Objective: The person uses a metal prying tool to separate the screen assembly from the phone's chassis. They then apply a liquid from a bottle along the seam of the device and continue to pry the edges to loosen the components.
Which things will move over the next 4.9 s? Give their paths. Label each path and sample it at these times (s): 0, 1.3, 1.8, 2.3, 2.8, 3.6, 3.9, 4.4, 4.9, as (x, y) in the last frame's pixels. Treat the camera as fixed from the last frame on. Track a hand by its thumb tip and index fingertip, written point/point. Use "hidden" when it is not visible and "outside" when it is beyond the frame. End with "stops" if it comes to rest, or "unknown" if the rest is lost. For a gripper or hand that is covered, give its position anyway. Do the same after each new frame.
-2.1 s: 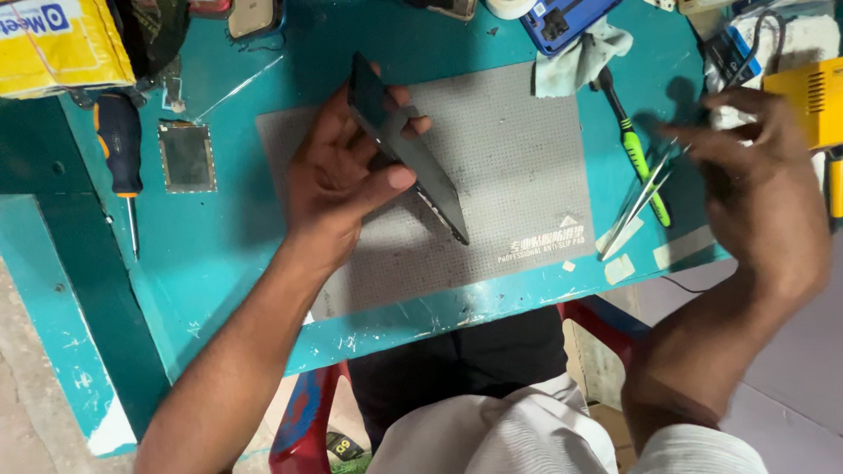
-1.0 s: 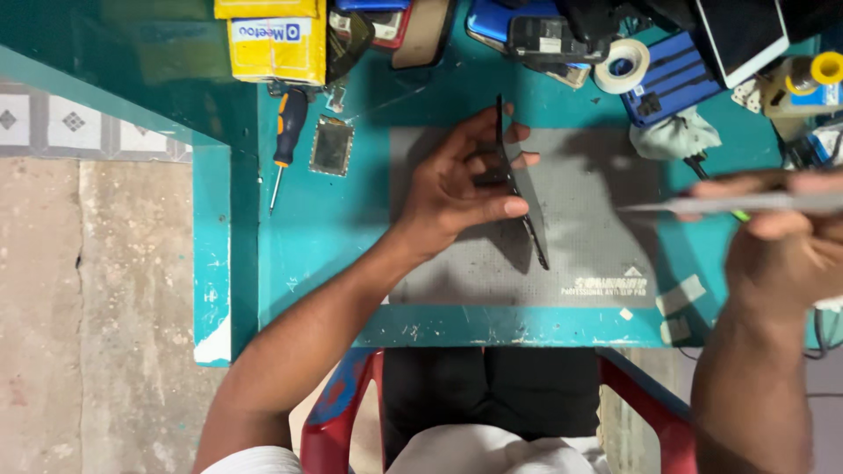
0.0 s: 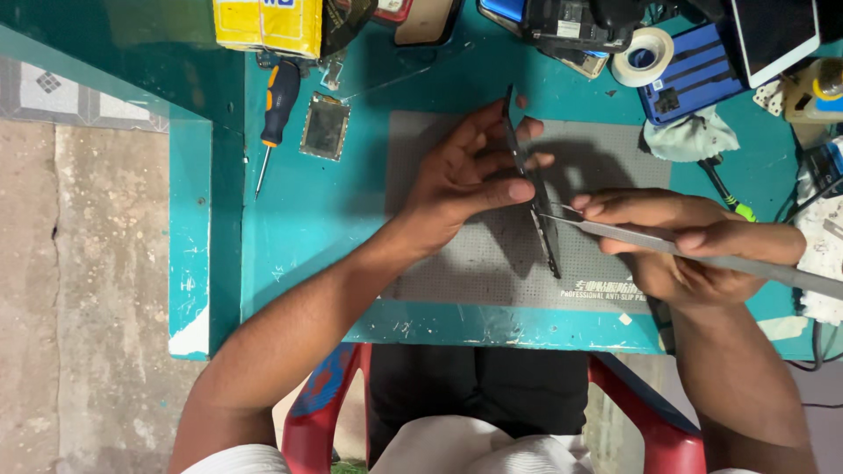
black phone chassis: (529, 182) (533, 184) (527, 185) (527, 189) (518, 192) (514, 195) (522, 215) (521, 216) (516, 219)
reflective phone screen panel: (536, 182) (551, 182) (547, 180) (557, 187) (574, 190) (611, 183) (612, 204) (606, 201) (639, 200)
metal tweezers: (698, 253) (659, 294) (634, 279) (635, 259) (656, 225) (726, 158) (721, 159) (718, 153) (769, 155)
left hand: (522, 193)/(516, 101) (528, 205)/(521, 104) (522, 184)/(508, 93) (521, 175)/(510, 104) (514, 169)/(515, 111) (496, 175)/(513, 98) (506, 207)/(538, 109) (503, 210)/(532, 118) (498, 211)/(536, 109)
right hand: (718, 244)/(625, 244) (586, 232)/(635, 258) (555, 227)/(577, 218) (553, 222)/(580, 208) (577, 221)/(598, 199) (621, 194)/(644, 181) (639, 205)/(652, 180) (647, 203)/(638, 178) (695, 201)/(693, 178)

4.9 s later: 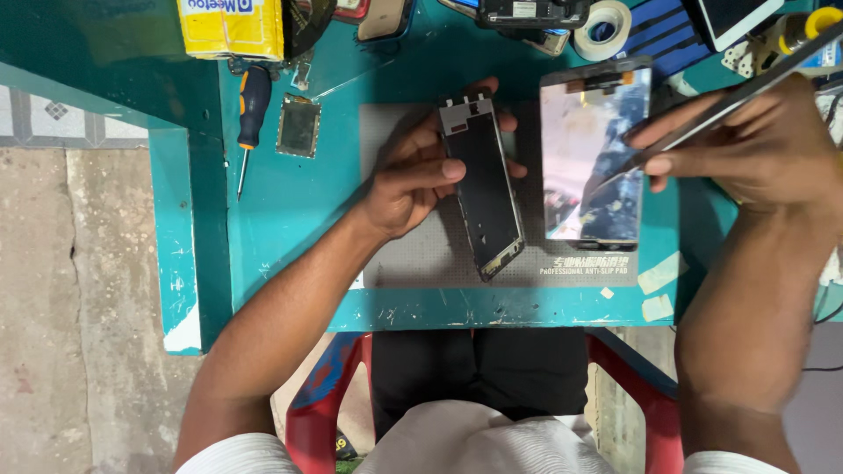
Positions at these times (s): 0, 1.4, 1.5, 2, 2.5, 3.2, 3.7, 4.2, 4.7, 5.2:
black phone chassis: (481, 184) (394, 143) (372, 142) (378, 168) (479, 176) (541, 199) (511, 208) (517, 225) (514, 223) (530, 225)
reflective phone screen panel: (594, 155) (543, 174) (497, 178) (433, 169) (375, 160) stops
metal tweezers: (718, 109) (667, 112) (584, 129) (487, 151) (593, 117) (591, 148) (533, 159) (529, 185) (514, 185) (477, 120)
black and orange screwdriver: (250, 124) (250, 124) (250, 124) (250, 124) (250, 124) (255, 93) (258, 70) (690, 27) hidden hidden
green and black toothbrush: (726, 187) (726, 187) (726, 187) (726, 187) (726, 187) (726, 187) (726, 187) (726, 187) (726, 187) (713, 148)
left hand: (460, 174)/(491, 81) (312, 125)/(403, 39) (274, 122)/(386, 43) (303, 159)/(381, 53) (459, 215)/(457, 62) (316, 85)/(310, 77) (269, 96)/(250, 81) outside (718, 77)/(725, 70) (738, 97)/(744, 88)
right hand: (654, 160)/(650, 138) (607, 148)/(602, 146) (537, 159)/(530, 159) (458, 210)/(455, 218) (540, 141)/(527, 126) (559, 194)/(550, 157) (515, 207)/(504, 172) (516, 200)/(505, 169) (505, 198)/(500, 165) (503, 192)/(499, 170)

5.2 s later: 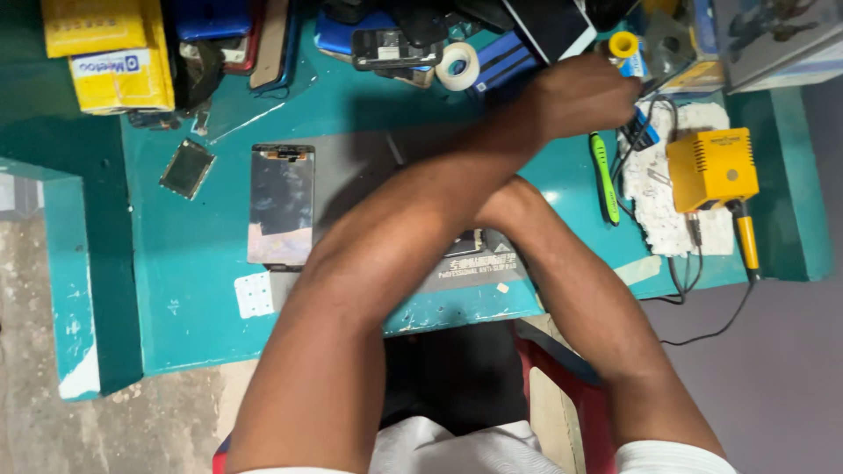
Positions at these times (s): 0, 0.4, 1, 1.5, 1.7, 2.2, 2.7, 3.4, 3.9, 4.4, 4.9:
black phone chassis: (461, 242) (430, 232) (430, 236) (415, 193) (407, 195) (409, 181) (390, 120) (421, 223) (378, 195) (381, 202) (383, 202)
reflective phone screen panel: (282, 205) (282, 205) (288, 201) (252, 201) stops
metal tweezers: (396, 153) (429, 192) (437, 187) (458, 143) (462, 142) (466, 136) (479, 118) (454, 136) (489, 116) (476, 148) (495, 198)
right hand: (431, 215)/(426, 195) (415, 233)/(418, 198) (419, 223)/(418, 200) (426, 171)/(430, 159) (431, 168)/(437, 155) (435, 166)/(439, 151) (439, 151)/(440, 114) (423, 170)/(421, 132) (463, 112)/(441, 107) (433, 167)/(442, 158) (455, 212)/(447, 189)

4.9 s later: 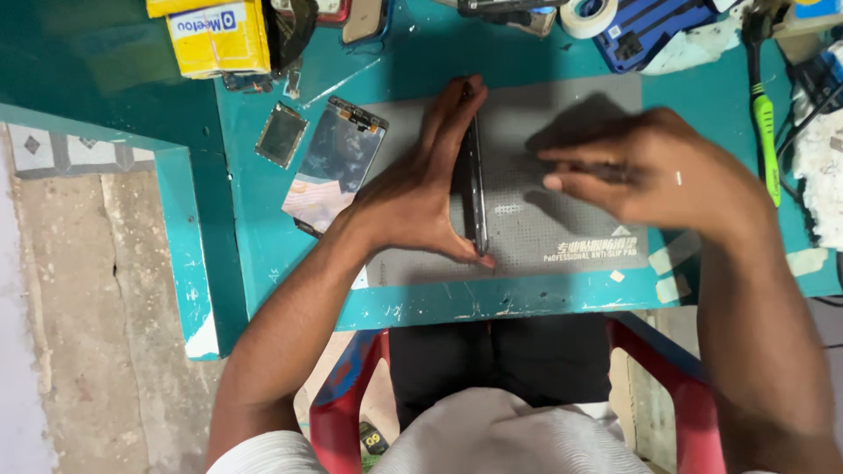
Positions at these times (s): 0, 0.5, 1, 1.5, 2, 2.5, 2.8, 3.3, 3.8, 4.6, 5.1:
metal tweezers: (613, 171) (547, 291) (533, 307) (530, 306) (531, 305) (534, 286) (539, 269) (541, 243) (525, 212) (527, 233) (526, 206)
left hand: (489, 271)/(478, 85) (492, 266)/(483, 91) (488, 268)/(480, 96) (486, 269)/(480, 100) (488, 269)/(478, 104) (488, 268)/(484, 103) (490, 267)/(483, 106) (487, 269)/(484, 103) (482, 266)/(484, 101) (481, 270)/(477, 106) (479, 273)/(478, 106)
right hand: (558, 186)/(550, 157) (524, 278)/(538, 244) (512, 279)/(517, 259) (507, 279)/(515, 257) (507, 280)/(515, 258) (508, 262)/(511, 233) (514, 249)/(516, 221) (514, 227)/(512, 201) (504, 196)/(501, 173) (504, 215)/(499, 189) (506, 189)/(500, 163)

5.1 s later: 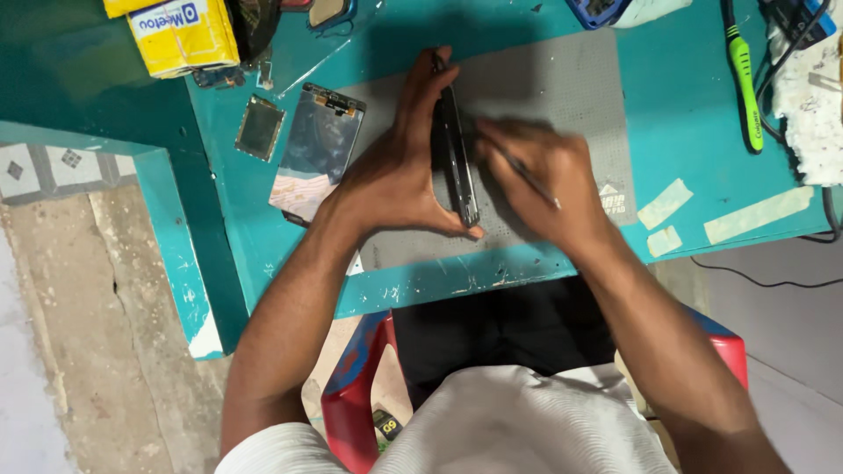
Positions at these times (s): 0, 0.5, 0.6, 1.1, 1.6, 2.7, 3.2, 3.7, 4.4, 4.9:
metal tweezers: (514, 163) (530, 238) (527, 222) (543, 273) (530, 259) (538, 276) (553, 263) (542, 274) (529, 285) (522, 241)
right hand: (490, 149)/(481, 121) (502, 224)/(501, 192) (501, 218)/(500, 185) (517, 262)/(514, 229) (507, 247)/(506, 214) (510, 266)/(505, 232) (534, 251)/(527, 221) (525, 262)/(523, 234) (512, 272)/(510, 245) (504, 230)/(502, 200)

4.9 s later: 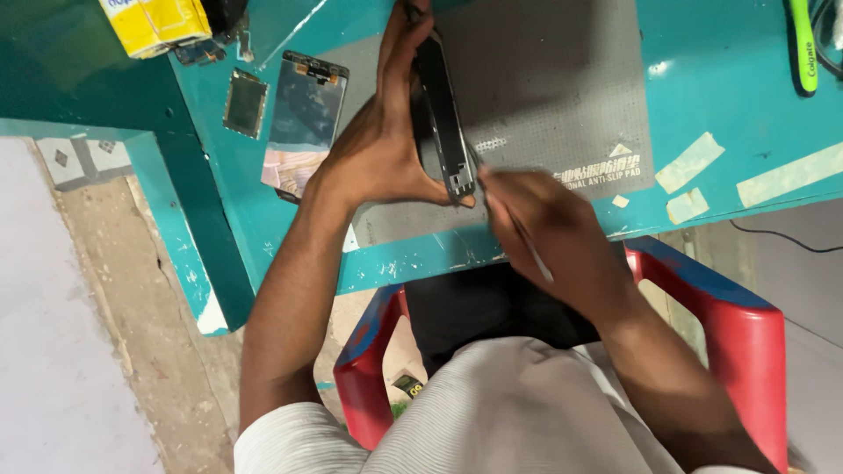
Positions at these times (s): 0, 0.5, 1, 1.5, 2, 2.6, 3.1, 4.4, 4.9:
black phone chassis: (443, 108) (440, 106) (444, 108) (448, 106) (442, 107) (442, 111) (428, 113) (408, 115) (412, 137)
metal tweezers: (511, 216) (481, 112) (493, 140) (513, 224) (478, 113) (525, 261) (538, 246) (515, 234) (514, 239)
left hand: (471, 202)/(414, 31) (466, 200)/(416, 22) (469, 204)/(423, 18) (471, 205)/(431, 21) (463, 203)/(419, 20) (461, 203)/(421, 25) (462, 189)/(392, 72) (429, 211)/(390, 123) (439, 216)/(398, 130)
right hand: (492, 205)/(487, 172) (468, 109)/(454, 87) (473, 130)/(463, 111) (487, 202)/(482, 174) (462, 109)/(449, 85) (511, 250)/(500, 222) (521, 235)/(523, 206) (499, 229)/(498, 197) (498, 232)/(493, 203)

